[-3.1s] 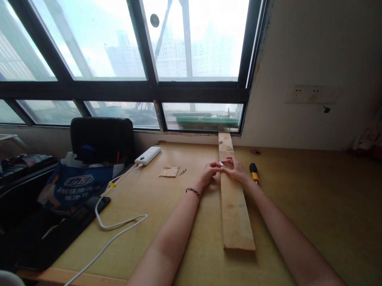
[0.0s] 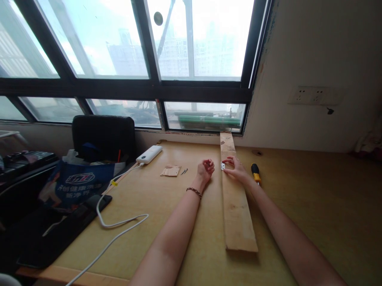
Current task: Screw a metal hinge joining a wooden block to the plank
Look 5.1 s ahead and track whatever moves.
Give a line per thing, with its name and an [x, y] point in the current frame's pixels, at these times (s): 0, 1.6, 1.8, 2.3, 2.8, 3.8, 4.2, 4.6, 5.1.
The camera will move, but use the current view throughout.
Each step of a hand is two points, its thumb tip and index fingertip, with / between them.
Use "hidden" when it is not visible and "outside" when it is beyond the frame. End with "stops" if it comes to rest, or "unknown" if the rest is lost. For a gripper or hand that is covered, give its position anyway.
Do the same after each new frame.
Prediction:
left hand: [209, 160]/[209, 162] [191, 173]/[193, 170] [190, 173]/[192, 170] unknown

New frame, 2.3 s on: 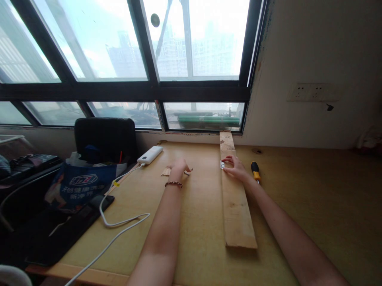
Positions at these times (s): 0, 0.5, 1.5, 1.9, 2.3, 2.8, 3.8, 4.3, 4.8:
right hand: [225, 169]/[226, 160] [225, 169]/[226, 160] [225, 169]/[226, 160] [224, 169]/[226, 159] [224, 168]/[226, 160] [224, 168]/[226, 158] [251, 187]/[249, 181] [250, 188]/[247, 182] [249, 189]/[246, 183]

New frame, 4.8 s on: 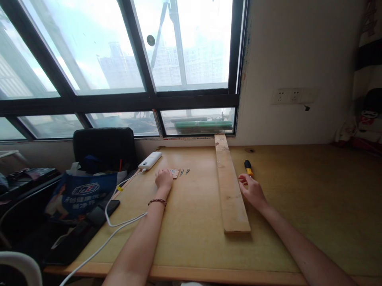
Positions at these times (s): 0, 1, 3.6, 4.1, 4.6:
long wooden plank: [228, 183] [228, 183] [149, 179] [149, 180] [147, 182]
left hand: [170, 171]/[169, 172] [176, 172]/[173, 172] [146, 171]/[145, 174] [151, 165]/[147, 168] [220, 189]/[218, 192]
right hand: [242, 183]/[239, 178] [240, 184]/[238, 179] [238, 179]/[236, 185] [238, 180]/[237, 182] [253, 182]/[255, 184]

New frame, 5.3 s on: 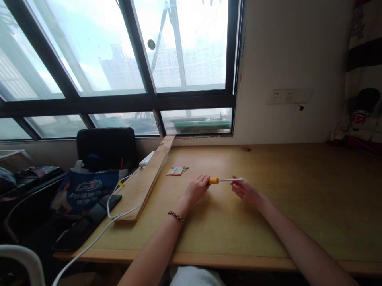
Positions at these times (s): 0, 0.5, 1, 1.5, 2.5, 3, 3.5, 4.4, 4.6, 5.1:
yellow and black screwdriver: [216, 180] [186, 174] [187, 174] [188, 174] [187, 178] stops
left hand: [210, 184]/[211, 179] [187, 177]/[184, 178] [188, 178]/[184, 177] [190, 178]/[186, 177] [207, 181]/[207, 168] [208, 182]/[208, 170] [215, 172]/[216, 165] [223, 175]/[229, 180] stops

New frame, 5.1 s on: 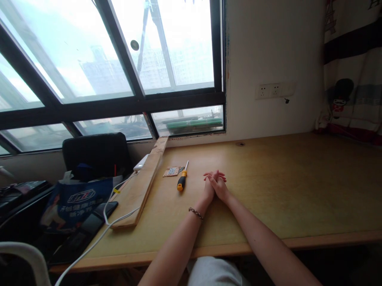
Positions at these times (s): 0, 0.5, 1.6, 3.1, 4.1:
right hand: [209, 175]/[204, 175] [210, 175]/[204, 175] [209, 174]/[204, 175] [210, 175]/[205, 176] [213, 174]/[210, 169]

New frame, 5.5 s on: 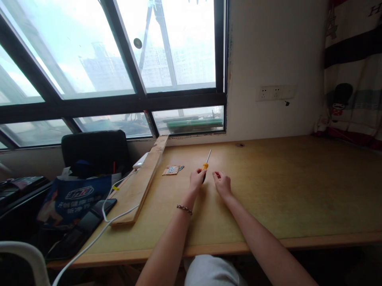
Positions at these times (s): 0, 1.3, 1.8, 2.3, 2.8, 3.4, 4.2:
yellow and black screwdriver: [205, 167] [257, 169] [257, 170] [256, 169] [256, 167] [263, 176] [263, 176]
left hand: [206, 169]/[205, 172] [226, 180]/[221, 192] [227, 182]/[223, 193] [228, 182]/[223, 193] [228, 183]/[224, 193] [225, 181]/[221, 190] [184, 169]/[182, 168]
right hand: [214, 172]/[212, 174] [257, 172]/[257, 171] [256, 173]/[258, 173] [255, 174]/[258, 173] [254, 174]/[259, 173] [233, 176]/[232, 168] [231, 179]/[231, 175]

